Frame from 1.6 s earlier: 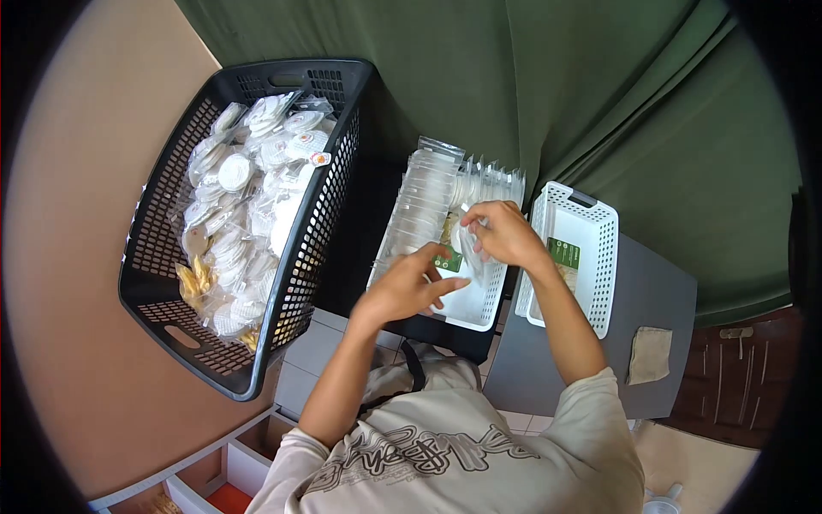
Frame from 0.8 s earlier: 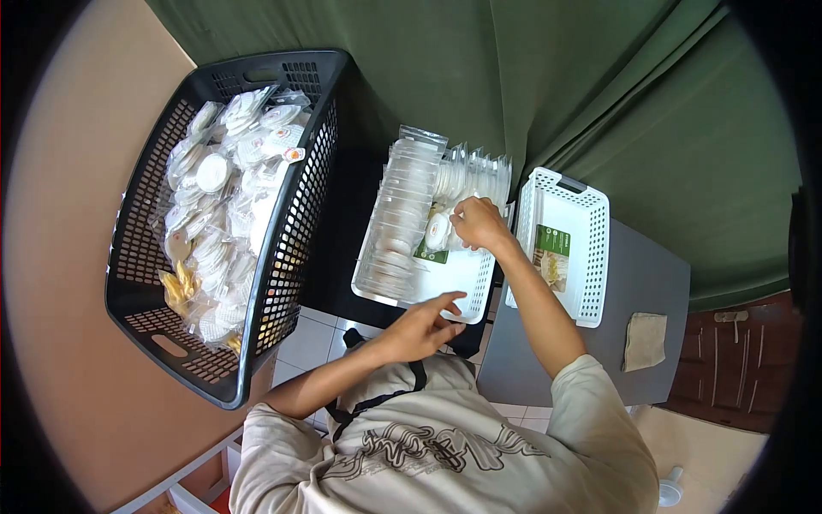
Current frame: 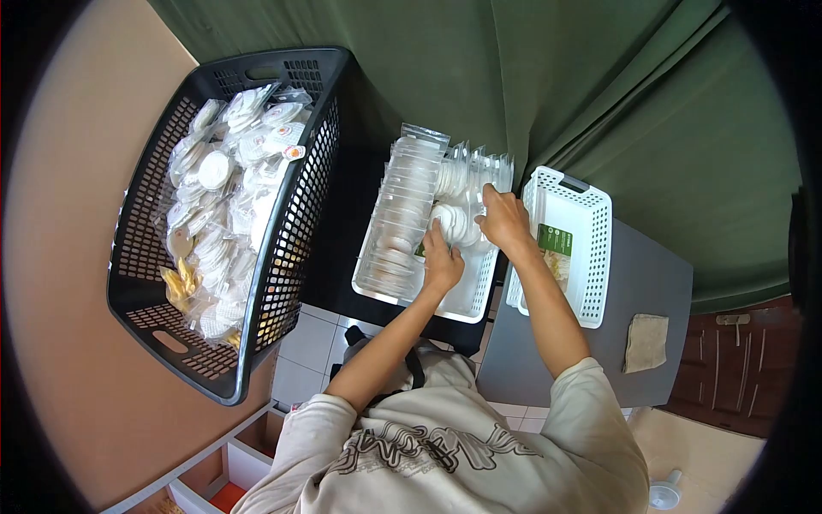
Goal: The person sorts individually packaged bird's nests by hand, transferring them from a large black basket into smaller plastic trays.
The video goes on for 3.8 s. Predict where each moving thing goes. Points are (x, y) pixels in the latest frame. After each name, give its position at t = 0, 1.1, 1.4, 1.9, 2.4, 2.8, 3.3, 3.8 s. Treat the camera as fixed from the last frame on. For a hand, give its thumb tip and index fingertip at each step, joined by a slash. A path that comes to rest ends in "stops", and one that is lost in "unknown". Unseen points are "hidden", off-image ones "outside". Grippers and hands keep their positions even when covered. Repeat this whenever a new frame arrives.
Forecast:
bagged white bird's nest: (450, 224) (469, 227) (469, 226) (467, 225) (366, 259) hidden hidden hidden
bagged white bird's nest: (205, 116) (205, 116) (205, 116) (205, 116) (205, 116) (205, 116) (205, 116) (171, 120)
left hand: (454, 251)/(433, 218) (463, 251)/(447, 213) (468, 251)/(448, 215) (474, 260)/(439, 224) (380, 390)/(405, 329) (178, 414)/(178, 394) (133, 326)/(130, 320) (128, 327)/(128, 319)
right hand: (480, 219)/(490, 202) (483, 204)/(486, 197) (513, 207)/(522, 203) (510, 215)/(517, 210) (490, 176)/(494, 170) (198, 208)/(203, 191) (203, 112)/(185, 105) (173, 124)/(163, 117)

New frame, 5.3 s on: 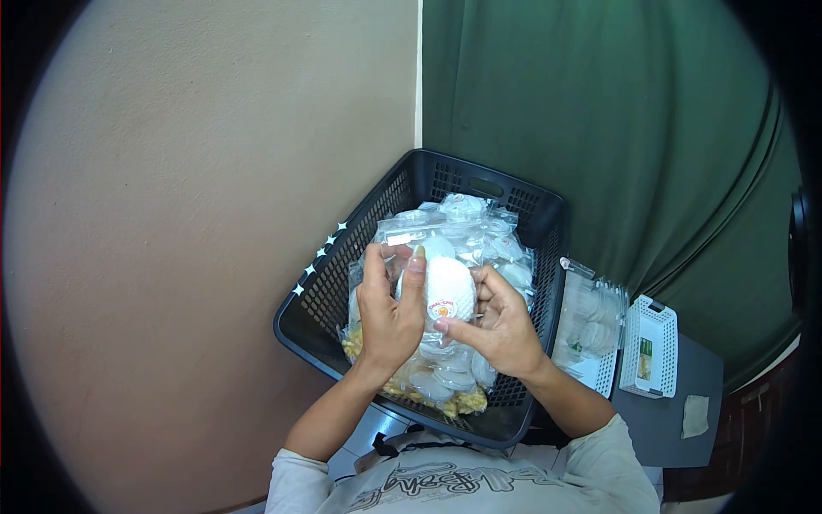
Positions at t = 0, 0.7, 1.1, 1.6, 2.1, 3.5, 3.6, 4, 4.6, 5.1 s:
bagged white bird's nest: (443, 288) (463, 338) (450, 401) (483, 403) (633, 330) (601, 325) (606, 321) hidden hidden hidden
bagged white bird's nest: hidden hidden hidden hidden hidden (429, 217) (431, 215) (499, 199) (502, 291) (482, 297)
left hand: (420, 259)/(411, 256) (470, 314)/(468, 306) (461, 396)/(438, 385) (476, 405)/(433, 383) (632, 309)/(637, 278) (430, 227)/(426, 199) (428, 226)/(425, 202) (485, 232)/(511, 209) (509, 264)/(499, 254) (474, 260)/(479, 257)
right hand: (443, 320)/(448, 284) (483, 308)/(484, 287) (474, 394)/(483, 386) (578, 403)/(580, 393) (657, 313)/(664, 287) (596, 329)/(595, 322) (600, 325)/(601, 315) (612, 274)/(603, 266) (516, 279)/(517, 262) (492, 266)/(482, 269)

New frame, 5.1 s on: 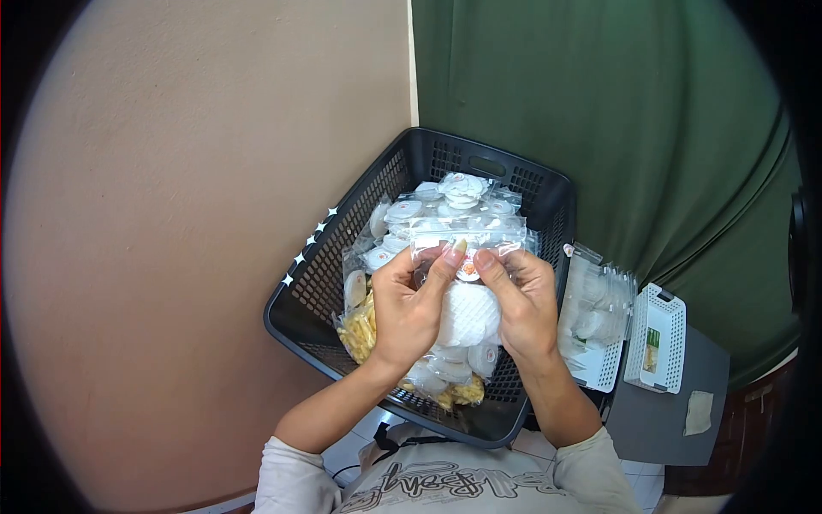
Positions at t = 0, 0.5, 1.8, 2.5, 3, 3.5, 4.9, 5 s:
bagged white bird's nest: (465, 298) (441, 312) (477, 374) (647, 316) (604, 318) (593, 313) hidden hidden
bagged white bird's nest: hidden hidden hidden hidden hidden (469, 192) (543, 258) (556, 283)
left hand: (456, 256)/(462, 252) (416, 257)/(422, 267) (447, 369)/(441, 357) (596, 252)/(600, 224) (483, 201)/(482, 193) (466, 201)/(470, 183) (541, 211)/(537, 236) (555, 237)/(555, 256)
right hand: (476, 263)/(466, 265) (469, 283)/(456, 271) (516, 384)/(535, 378) (673, 303)/(667, 302) (619, 312)/(621, 304) (602, 323)/(610, 306) (607, 280)/(619, 226) (568, 272)/(561, 232)

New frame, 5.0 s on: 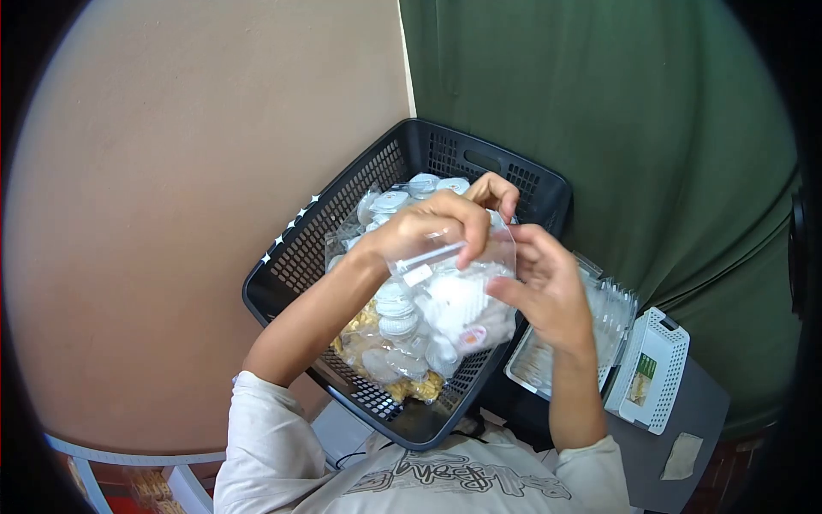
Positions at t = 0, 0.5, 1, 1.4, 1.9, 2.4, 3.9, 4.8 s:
bagged white bird's nest: (460, 298) (445, 275) (442, 290) (429, 244) (446, 218) (431, 244) (592, 330) (597, 379)
left hand: (453, 248)/(459, 269) (425, 223)/(423, 233) (437, 228)/(434, 239) (368, 185)/(386, 214) (425, 238)/(410, 233) (362, 205)/(386, 218) (608, 315)/(595, 308) (512, 219)/(516, 212)
right hand: (481, 288)/(491, 241) (468, 259)/(474, 244) (450, 246)/(451, 247) (466, 254)/(464, 212) (429, 252)/(447, 219) (446, 287)/(440, 244) (679, 347)/(691, 339) (599, 384)/(606, 376)

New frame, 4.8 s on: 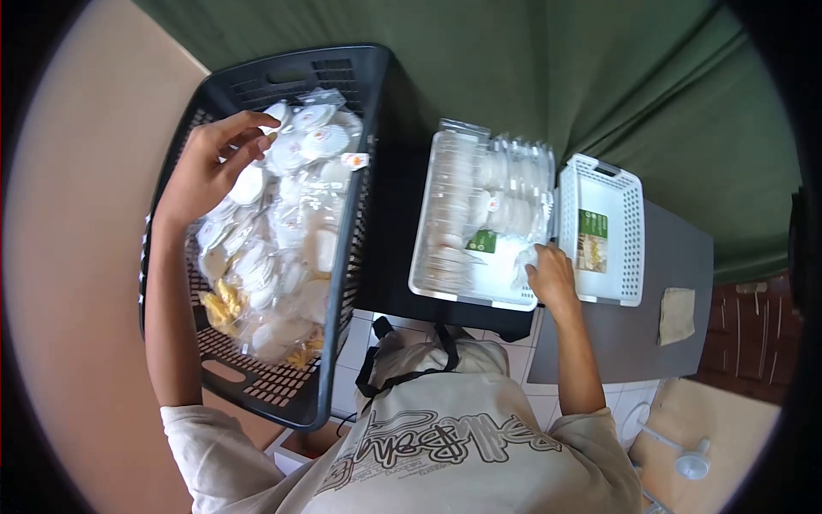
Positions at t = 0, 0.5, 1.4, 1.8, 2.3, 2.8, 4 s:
bagged white bird's nest: hidden hidden (217, 169) (201, 157) (123, 228) (99, 302) (138, 334)
left hand: (264, 143)/(273, 127) (214, 182)/(218, 171) (224, 183)/(204, 169) (196, 181)/(192, 175) (159, 301)/(136, 298) (95, 304)/(102, 293) (105, 302)/(111, 301)
right hand: (531, 268)/(538, 256) (528, 283)/(541, 256) (549, 272)/(574, 243) (464, 239)/(480, 205) (136, 253)/(142, 195) (107, 327)/(102, 276) (167, 345)/(153, 308)

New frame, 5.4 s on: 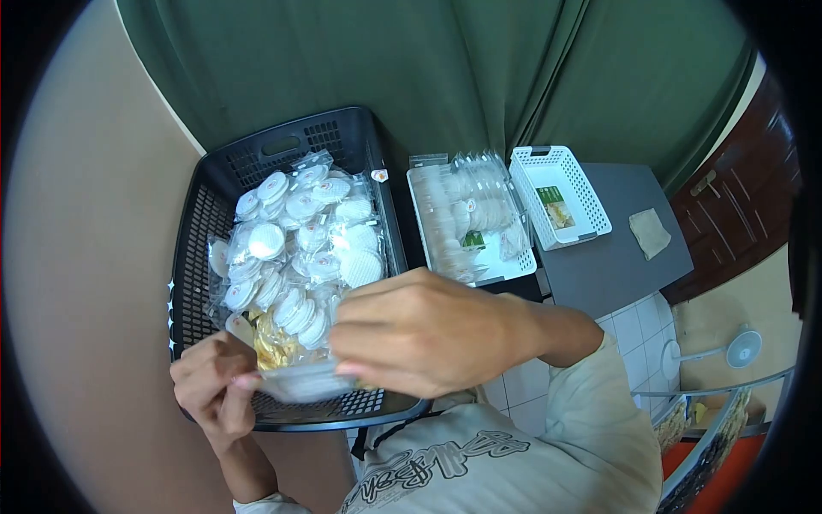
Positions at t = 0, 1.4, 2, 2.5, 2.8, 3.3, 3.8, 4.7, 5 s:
bagged white bird's nest: (306, 380) (501, 246) (504, 237) (510, 237) (510, 237) hidden hidden hidden hidden
bagged white bird's nest: (363, 267) (362, 268) (335, 248) (374, 218) (515, 245) (525, 238) (521, 236) (523, 285) (526, 267)
left hand: (264, 372)/(249, 373) (349, 252)/(324, 256) (327, 237)/(319, 244) (329, 216)/(326, 209) (464, 220)/(473, 218) (462, 211)/(474, 221) (500, 205)/(496, 226) (507, 275)/(508, 292) (481, 240)/(487, 276)
right hand: (357, 374)/(357, 352) (514, 236)/(515, 232) (507, 241)/(515, 234) (526, 234)/(537, 215) (545, 176)/(526, 152) (544, 194)/(538, 190) (514, 218)/(510, 211) (546, 239)/(547, 239) (541, 245)/(506, 232)

